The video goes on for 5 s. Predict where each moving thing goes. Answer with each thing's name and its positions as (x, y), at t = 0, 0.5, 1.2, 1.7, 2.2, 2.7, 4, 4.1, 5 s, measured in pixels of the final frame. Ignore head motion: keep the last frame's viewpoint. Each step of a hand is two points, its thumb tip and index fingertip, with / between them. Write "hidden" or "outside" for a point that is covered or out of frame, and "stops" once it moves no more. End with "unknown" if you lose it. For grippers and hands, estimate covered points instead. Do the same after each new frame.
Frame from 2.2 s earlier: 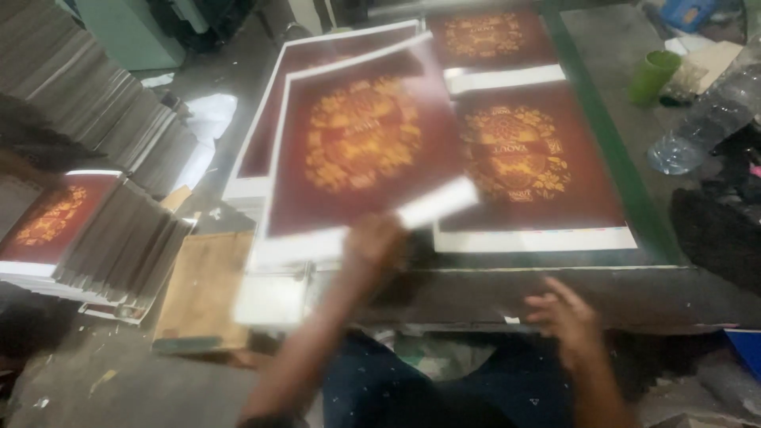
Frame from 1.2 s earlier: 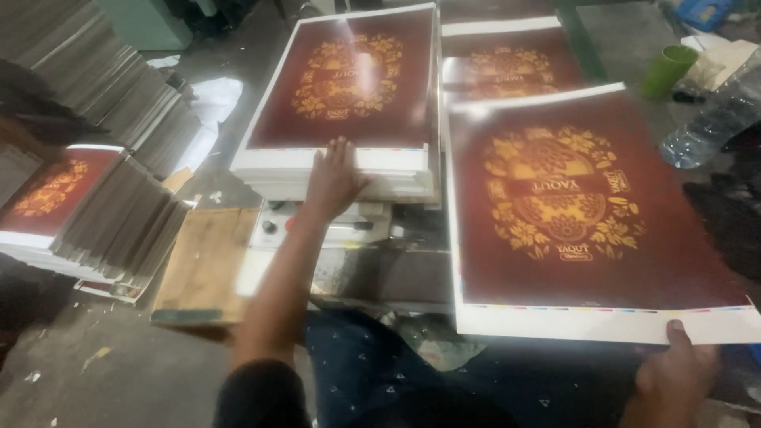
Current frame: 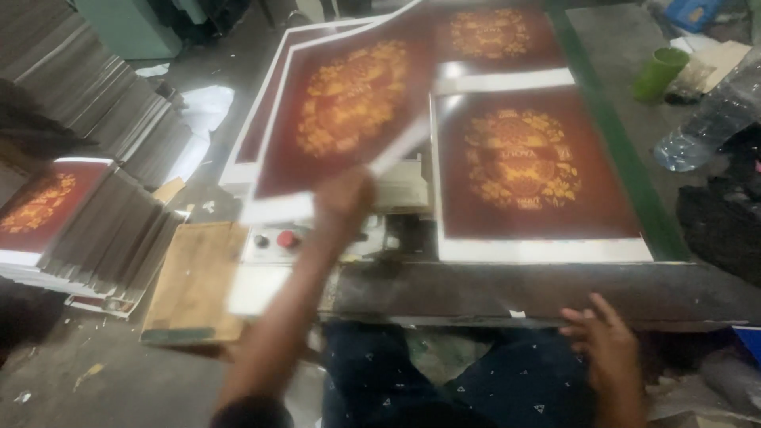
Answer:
red and gold printed sheet: (353, 99) (428, 174) (537, 217) (546, 237) (518, 184) (513, 49) stops
red and gold printed sheet: (307, 36) (307, 36) (307, 36) (307, 36) (337, 97) (335, 91) (424, 144) (431, 150) (524, 195)
left hand: (369, 185)/(366, 187) (487, 342)/(483, 326) (380, 227)/(371, 200) (384, 181)/(365, 151) (372, 190)/(356, 172) (358, 178)/(351, 171) (464, 290)/(466, 275) (483, 313)/(488, 295) (346, 208)/(345, 205)
right hand: (589, 311)/(595, 299) (495, 311)/(485, 306) (651, 354)/(653, 344) (654, 343)/(669, 335) (604, 255)/(610, 251) (573, 288)/(582, 275) (493, 284)/(475, 274) (498, 282)/(484, 275) (620, 289)/(619, 289)

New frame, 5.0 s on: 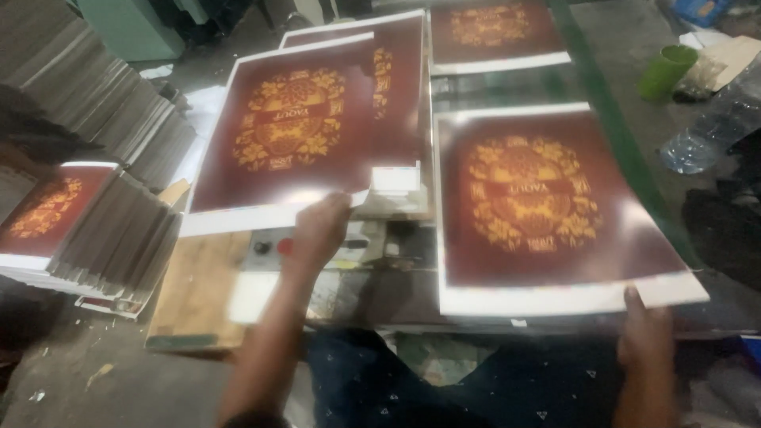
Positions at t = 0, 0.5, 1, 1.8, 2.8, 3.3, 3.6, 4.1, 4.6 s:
red and gold printed sheet: (531, 193) (509, 110) (505, 31) (505, 31) (505, 31) hidden hidden hidden hidden
red and gold printed sheet: (289, 119) (295, 107) (344, 103) (526, 167) (516, 109) (522, 3) stops
red and gold printed sheet: (380, 81) (380, 81) (380, 81) (380, 81) (341, 90) (419, 118) (488, 137) (561, 195) (527, 159)
red and gold printed sheet: hidden hidden hidden hidden hidden (368, 37) (368, 37) (368, 37) (380, 66)
left hand: (347, 207)/(347, 203) (346, 210)/(346, 206) (412, 243)/(410, 236) (389, 213)/(360, 167) (356, 189)/(357, 183) (482, 276)/(478, 263) (459, 270)/(452, 237) (388, 209)/(365, 173) (376, 210)/(365, 181)
right hand: (631, 286)/(630, 285) (580, 169)/(577, 168) (479, 252)/(474, 240) (667, 314)/(678, 291) (609, 192)/(614, 193) (489, 284)/(477, 269) (579, 279)/(572, 272) (679, 325)/(686, 312) (610, 252)/(615, 253)

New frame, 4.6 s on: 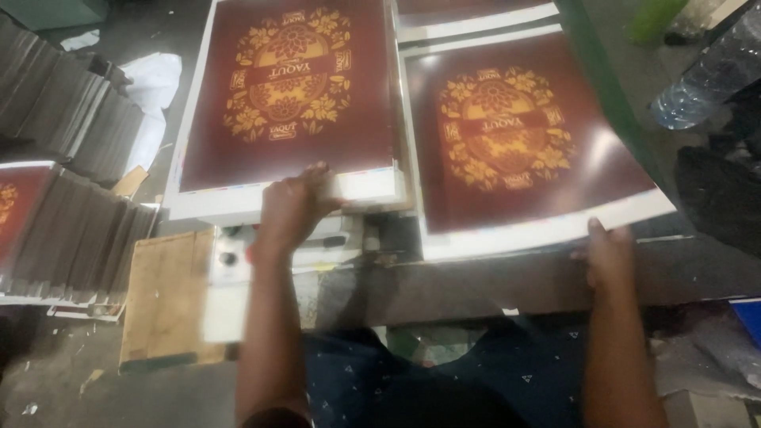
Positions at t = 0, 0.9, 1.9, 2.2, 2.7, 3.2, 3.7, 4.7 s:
red and gold printed sheet: (504, 128) outside outside outside outside outside hidden hidden
red and gold printed sheet: (288, 77) (352, 122) (540, 180) (515, 156) (490, 88) (467, 2) stops
red and gold printed sheet: hidden (239, 88) (291, 84) (296, 78) (281, 84) (355, 114) (486, 140) (506, 128)
red and gold printed sheet: hidden hidden hidden hidden hidden (233, 103) (233, 103) (296, 92)
left hand: (343, 204)/(328, 173) (468, 264)/(461, 259) (324, 184)/(323, 181) (348, 210)/(332, 187) (323, 198)/(322, 192) (450, 260)/(442, 250) (361, 223)/(338, 196) (336, 221)/(333, 201)
right hand: (595, 221)/(600, 220) (488, 254)/(469, 243) (675, 312)/(680, 299) (629, 266)/(631, 259) (582, 178)/(594, 175) (489, 260)/(477, 258) (629, 269)/(630, 254) (597, 221)/(597, 220)

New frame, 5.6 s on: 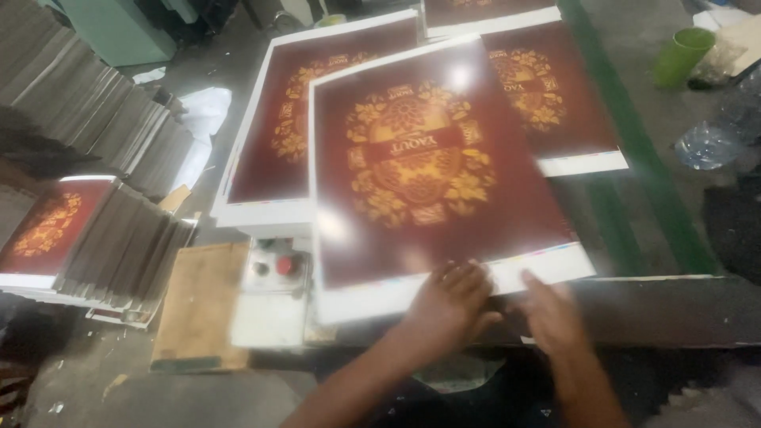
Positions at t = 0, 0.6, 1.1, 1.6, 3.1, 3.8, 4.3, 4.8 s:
red and gold printed sheet: (419, 152) (566, 198) (551, 209) (532, 142) (505, 36) (505, 36) (505, 36) hidden
red and gold printed sheet: (297, 109) (297, 109) (297, 109) (337, 112) (562, 184) (542, 178) (534, 102) (534, 102)
red and gold printed sheet: hidden hidden hidden hidden (332, 116) (332, 116) (332, 117) (404, 142)
left hand: (494, 316)/(489, 283) (378, 228)/(361, 196) (366, 219)/(356, 205) (363, 227)/(351, 227) (374, 257)/(360, 210) (376, 255)/(362, 217) (348, 216)/(346, 222) (463, 287)/(463, 260)
right hand: (530, 276)/(519, 268) (714, 360)/(715, 345) (690, 348)/(707, 330) (630, 231)/(632, 230) (710, 343)/(719, 321) (655, 298)/(664, 287) (613, 224)/(630, 216) (492, 299)/(479, 289)

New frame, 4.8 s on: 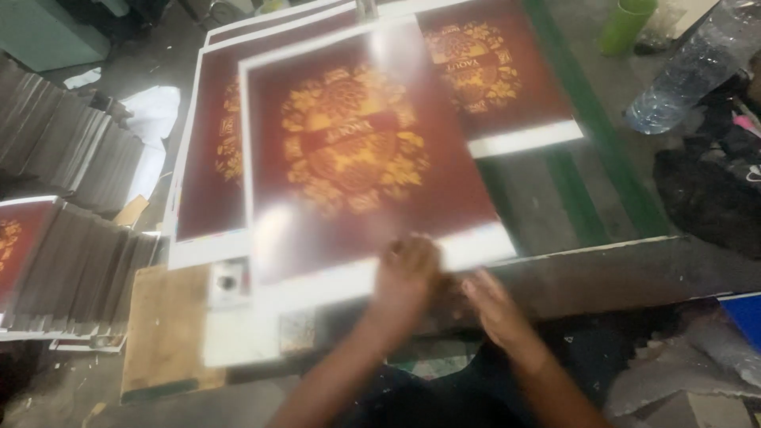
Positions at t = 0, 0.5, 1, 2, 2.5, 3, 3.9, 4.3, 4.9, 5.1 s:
red and gold printed sheet: (353, 137) (467, 153) (524, 182) (471, 44) (471, 44) (471, 44) (471, 44) hidden hidden hidden
red and gold printed sheet: (232, 128) (232, 128) (232, 128) (293, 105) (407, 138) (504, 173) (486, 126) (475, 82) stops
red and gold printed sheet: hidden hidden hidden (276, 116) (276, 116) (276, 116) (281, 121) (308, 121) (435, 157) (494, 162)
left hand: (435, 276)/(433, 249) (359, 246)/(331, 203) (329, 228)/(312, 200) (331, 219)/(332, 213) (431, 277)/(424, 239) (342, 244)/(318, 204) (300, 218)/(301, 204) (357, 231)/(355, 225) (375, 241)/(372, 237) (350, 251)/(326, 208)
right hand: (467, 283)/(455, 274) (613, 275)/(614, 261) (656, 304)/(660, 296) (523, 246)/(521, 229) (549, 255)/(545, 255) (668, 297)/(670, 276) (595, 207)/(594, 205) (523, 257)/(524, 241) (595, 264)/(591, 252) (650, 291)/(654, 274)

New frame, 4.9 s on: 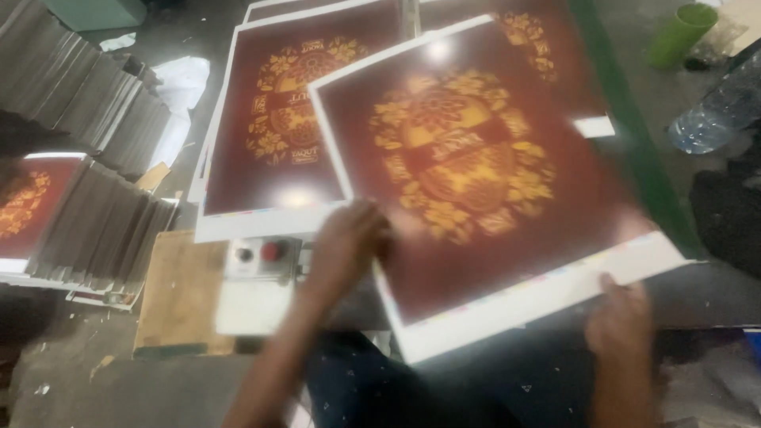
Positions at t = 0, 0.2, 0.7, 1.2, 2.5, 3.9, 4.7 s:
red and gold printed sheet: (458, 152) (514, 163) (551, 193) (522, 141) (502, 36) hidden hidden
red and gold printed sheet: (297, 101) (297, 101) (297, 101) (311, 98) (514, 177) (519, 113) (519, 113)
red and gold printed sheet: hidden hidden hidden hidden (308, 99) (303, 89) (454, 152)
left hand: (389, 231)/(386, 227) (362, 239)/(341, 195) (342, 218)/(334, 197) (326, 202)/(330, 197) (355, 234)/(332, 193) (311, 194)/(316, 186) (370, 227)/(362, 225)
right hand: (606, 274)/(602, 263) (660, 307)/(664, 290) (678, 326)/(687, 317) (615, 245)/(617, 243) (656, 314)/(663, 294) (576, 277)/(588, 261) (594, 286)/(594, 269)

